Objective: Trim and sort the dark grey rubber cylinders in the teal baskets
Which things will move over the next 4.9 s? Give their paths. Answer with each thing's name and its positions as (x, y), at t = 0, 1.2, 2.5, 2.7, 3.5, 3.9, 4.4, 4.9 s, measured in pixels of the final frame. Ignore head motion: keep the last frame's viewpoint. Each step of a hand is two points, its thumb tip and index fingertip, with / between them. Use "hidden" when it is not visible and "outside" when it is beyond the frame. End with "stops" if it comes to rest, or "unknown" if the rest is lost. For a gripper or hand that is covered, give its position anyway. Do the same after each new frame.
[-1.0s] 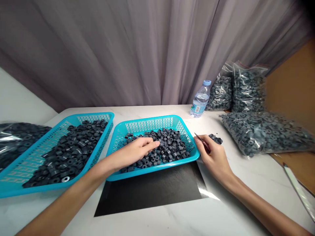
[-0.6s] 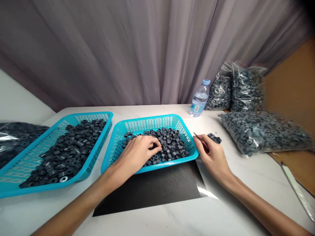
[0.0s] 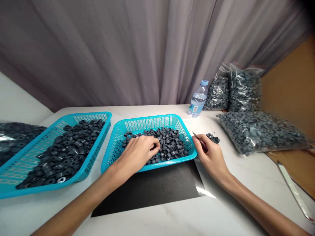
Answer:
small metal snips with dark red handle: (199, 139) (182, 132) (81, 128) (135, 119) (165, 133) (178, 138) (176, 139) (178, 129)
left hand: (157, 148)/(158, 152) (150, 143)/(147, 145) (60, 140)/(62, 142) (65, 135)/(63, 138) (153, 136)/(153, 139) (159, 138)/(155, 140) (156, 135)/(156, 137) (157, 132)/(151, 136)
right hand: (194, 140)/(193, 144) (179, 135)/(179, 136) (73, 129)/(87, 134) (128, 124)/(136, 126) (177, 145)/(182, 147) (176, 141)/(180, 143) (174, 147)/(174, 141) (167, 137)/(173, 135)

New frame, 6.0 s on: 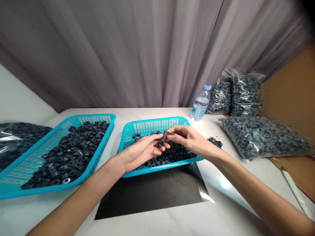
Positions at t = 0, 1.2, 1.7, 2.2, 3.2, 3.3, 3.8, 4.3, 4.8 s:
small metal snips with dark red handle: (172, 134) (175, 130) (175, 138) (188, 120) (173, 185) (169, 185) (172, 169) (166, 123) (166, 118)
small bunch of dark grey rubber cylinders: (161, 141) (161, 142) (159, 142) (138, 129) hidden hidden hidden hidden hidden
left hand: (164, 134)/(169, 138) (163, 137)/(170, 142) (162, 135)/(164, 140) (146, 124)/(145, 130) unknown
right hand: (167, 137)/(166, 139) (169, 133)/(173, 139) (165, 140)/(164, 147) (181, 122)/(180, 124) (177, 195)/(174, 184) (175, 189)/(169, 179) (178, 172)/(182, 172) (164, 127)/(166, 127) (159, 124)/(161, 127)

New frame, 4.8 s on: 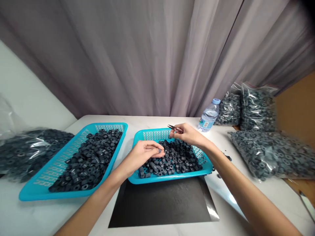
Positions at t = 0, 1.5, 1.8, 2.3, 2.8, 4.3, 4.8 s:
small metal snips with dark red handle: (176, 129) (183, 131) (173, 138) (173, 137) (173, 143) (174, 139) (174, 139)
left hand: (164, 150)/(164, 150) (161, 141)/(166, 149) (166, 143)/(169, 147) (162, 147)/(165, 147) (159, 150)/(164, 150) (161, 144)/(165, 147) (161, 144)/(168, 145)
right hand: (170, 135)/(172, 138) (181, 136)/(179, 136) (166, 147)/(167, 144) (170, 140)/(175, 145) (169, 144)/(169, 149) (170, 143)/(172, 147) (171, 142)/(172, 147)

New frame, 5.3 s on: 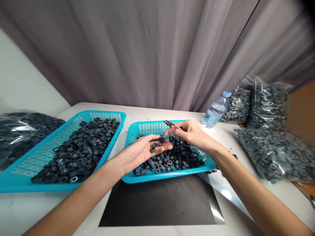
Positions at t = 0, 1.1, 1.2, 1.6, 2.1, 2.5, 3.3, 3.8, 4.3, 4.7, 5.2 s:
small metal snips with dark red handle: (173, 125) (185, 128) (182, 132) (181, 134) (185, 128) (174, 132) (186, 134) (173, 128) (183, 125) (194, 137) (192, 137)
left hand: (161, 138)/(168, 138) (165, 138)/(170, 140) (165, 138)/(170, 140) (166, 137)/(168, 141) (167, 136)/(164, 141) (164, 136)/(172, 137) (164, 135)/(166, 139) (163, 135)/(169, 137) (164, 138)/(169, 139) (166, 142)/(171, 141) (166, 141)/(171, 142)
right hand: (168, 131)/(165, 137) (184, 133)/(184, 135) (183, 136)/(182, 137) (179, 137)/(180, 136) (179, 131)/(183, 134) (166, 138)/(171, 140) (184, 137)/(185, 137) (169, 132)/(173, 137) (174, 134)/(182, 135) (190, 145)/(197, 143) (191, 143)/(196, 143)

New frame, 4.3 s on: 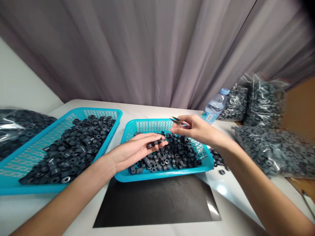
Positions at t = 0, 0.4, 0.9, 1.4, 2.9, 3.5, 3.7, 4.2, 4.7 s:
small metal snips with dark red handle: (180, 123) (191, 135) (190, 136) (179, 129) (190, 131) (184, 129) (183, 129) (179, 133) (182, 130)
handful of dark grey rubber cylinders: (155, 143) (156, 145) (155, 145) (159, 146) (159, 149) (163, 148) stops
left hand: (161, 136)/(166, 137) (163, 141)/(168, 140) (162, 139)/(167, 140) (164, 137)/(170, 141) (164, 139)/(171, 148) (169, 144)/(173, 143) (169, 145)/(174, 143) (169, 142)/(173, 144) (170, 146)/(174, 142)
right hand: (171, 132)/(179, 134) (187, 143)/(194, 141) (188, 141)/(194, 141) (169, 138)/(180, 143) (185, 138)/(191, 139) (176, 138)/(182, 139) (175, 138)/(182, 140) (171, 143)/(173, 143) (176, 141)/(176, 144)

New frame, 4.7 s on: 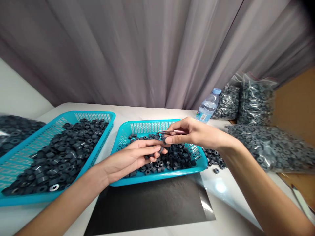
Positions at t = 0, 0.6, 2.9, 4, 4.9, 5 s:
left hand: (163, 148)/(167, 145) (160, 147)/(168, 143) (66, 130)/(60, 132) (137, 143)/(133, 145) (128, 146)/(127, 145) (126, 151)/(126, 149)
right hand: (167, 144)/(168, 147) (170, 142)/(164, 145) (187, 145)/(186, 149) (182, 139)/(179, 140) stops

